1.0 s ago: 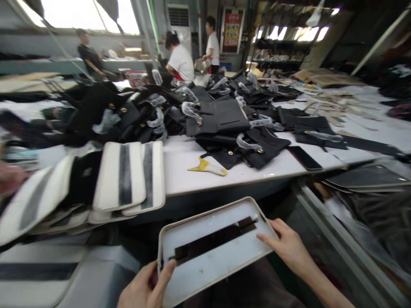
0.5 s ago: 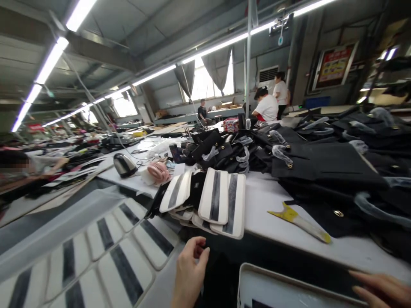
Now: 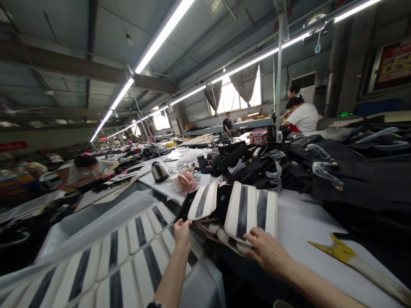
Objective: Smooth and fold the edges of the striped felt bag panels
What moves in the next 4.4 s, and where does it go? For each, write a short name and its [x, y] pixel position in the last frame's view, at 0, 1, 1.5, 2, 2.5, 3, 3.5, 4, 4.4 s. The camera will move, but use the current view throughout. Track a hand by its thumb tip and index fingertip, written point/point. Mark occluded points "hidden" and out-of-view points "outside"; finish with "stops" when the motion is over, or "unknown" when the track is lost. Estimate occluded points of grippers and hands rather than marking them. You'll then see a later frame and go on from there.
white felt panel with dark stripe and black lining: [203, 201] [203, 199] [186, 184] [219, 208] [258, 261] outside [378, 287] outside outside
left hand: [192, 221]/[188, 218] [192, 208]/[195, 210] [172, 177]/[177, 177] [213, 242]/[213, 230] [222, 297]/[241, 254] outside/[286, 275] outside/[305, 307] outside outside
right hand: [250, 251]/[246, 246] [215, 223]/[214, 216] [210, 222]/[214, 220] [228, 192]/[223, 195] [293, 262]/[283, 241] outside/[315, 284] outside unknown

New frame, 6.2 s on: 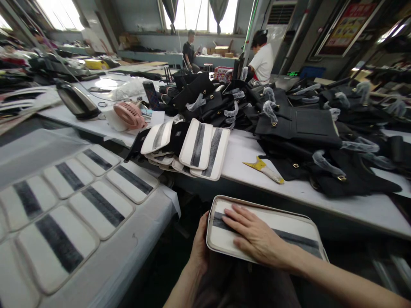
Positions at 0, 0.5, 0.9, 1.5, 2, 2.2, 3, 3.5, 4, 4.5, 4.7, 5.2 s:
white felt panel with dark stripe and black lining: [266, 235] [272, 236] [274, 236] [275, 235] [277, 237] [278, 237] [279, 238] [279, 238] [278, 236] [274, 239] [272, 240] [260, 240]
black bag with pale rimmed base: [265, 243] [267, 245] [270, 246] [269, 246] [271, 248] [271, 248] [272, 250] [274, 249] [274, 248] [270, 250] [269, 251] [257, 254]
left hand: [207, 216]/[213, 210] [206, 216]/[211, 210] [212, 219]/[208, 215] [215, 223]/[212, 221] [214, 220]/[212, 221] [215, 220]/[214, 221] [217, 216]/[210, 220] [220, 216]/[211, 220] [222, 216]/[210, 216] [213, 214]/[207, 221] [214, 219]/[207, 221] [219, 221]/[215, 218]
right hand: [240, 239]/[226, 219] [224, 240]/[216, 219] [224, 238]/[218, 219] [224, 235]/[219, 215] [224, 236]/[221, 216] [225, 235]/[221, 216] [225, 237]/[221, 215] [223, 238]/[221, 216] [222, 235]/[224, 208] [225, 244]/[225, 207] [223, 245]/[223, 209] [254, 218]/[248, 201]

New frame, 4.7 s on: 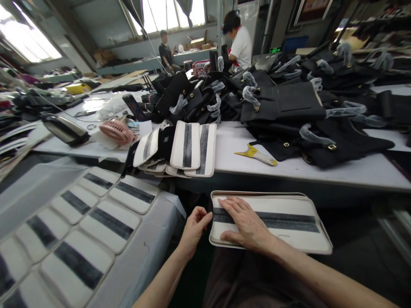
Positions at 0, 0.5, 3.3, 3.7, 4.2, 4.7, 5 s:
white felt panel with dark stripe and black lining: [270, 222] [261, 224] [259, 212] stops
black bag with pale rimmed base: [270, 233] [262, 237] [258, 221] stops
left hand: [212, 214]/[207, 217] [218, 215]/[215, 212] [306, 231]/[323, 226] [310, 227]/[320, 224] [309, 225]/[321, 224] [308, 226]/[318, 223] [307, 224]/[324, 216]
right hand: [225, 236]/[220, 202] [246, 205]/[240, 190] [327, 215]/[303, 216] [323, 222]/[319, 213] [331, 224]/[321, 217] [333, 229]/[315, 220] [323, 230]/[315, 231]

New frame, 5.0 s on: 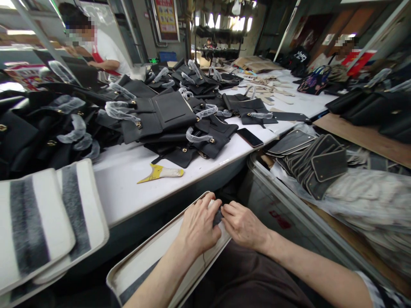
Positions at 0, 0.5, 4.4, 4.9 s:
white felt panel with dark stripe and black lining: [171, 252] [173, 253] [196, 226] [179, 246]
black bag with pale rimmed base: [177, 260] [178, 262] [177, 215] [175, 222]
left hand: [214, 225]/[221, 207] [216, 227]/[221, 213] [194, 223]/[199, 203] [195, 221]/[197, 204]
right hand: [224, 219]/[222, 223] [218, 209]/[224, 207] unknown

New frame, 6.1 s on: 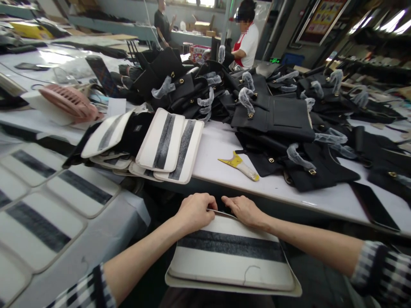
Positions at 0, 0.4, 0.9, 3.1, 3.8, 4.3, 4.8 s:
white felt panel with dark stripe and black lining: [230, 247] [227, 248] [228, 254] [220, 246] [226, 251] [224, 252] [233, 250]
black bag with pale rimmed base: [231, 287] [223, 290] [214, 292] [195, 283] [200, 293] [198, 296] [232, 294]
left hand: [209, 213]/[215, 213] [196, 213]/[202, 212] [196, 215]/[199, 214] unknown
right hand: [222, 198]/[226, 212] [213, 197]/[219, 213] [199, 198]/[206, 214] [189, 200]/[191, 214] [190, 208]/[189, 218] [185, 215]/[187, 220] [203, 217]/[197, 209]

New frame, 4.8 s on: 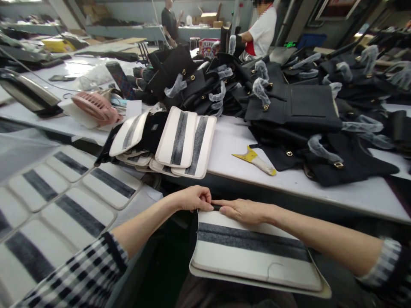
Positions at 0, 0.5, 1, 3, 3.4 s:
black bag with pale rimmed base: [254, 283] [256, 275] [255, 274] [248, 275] [244, 265]
left hand: [214, 210]/[208, 205] [220, 210]/[213, 202] [221, 212]/[214, 204] [304, 283]/[291, 285] [294, 272]/[288, 280]
right hand: [221, 210]/[214, 203] [260, 210]/[248, 206] [225, 206]/[217, 204] unknown

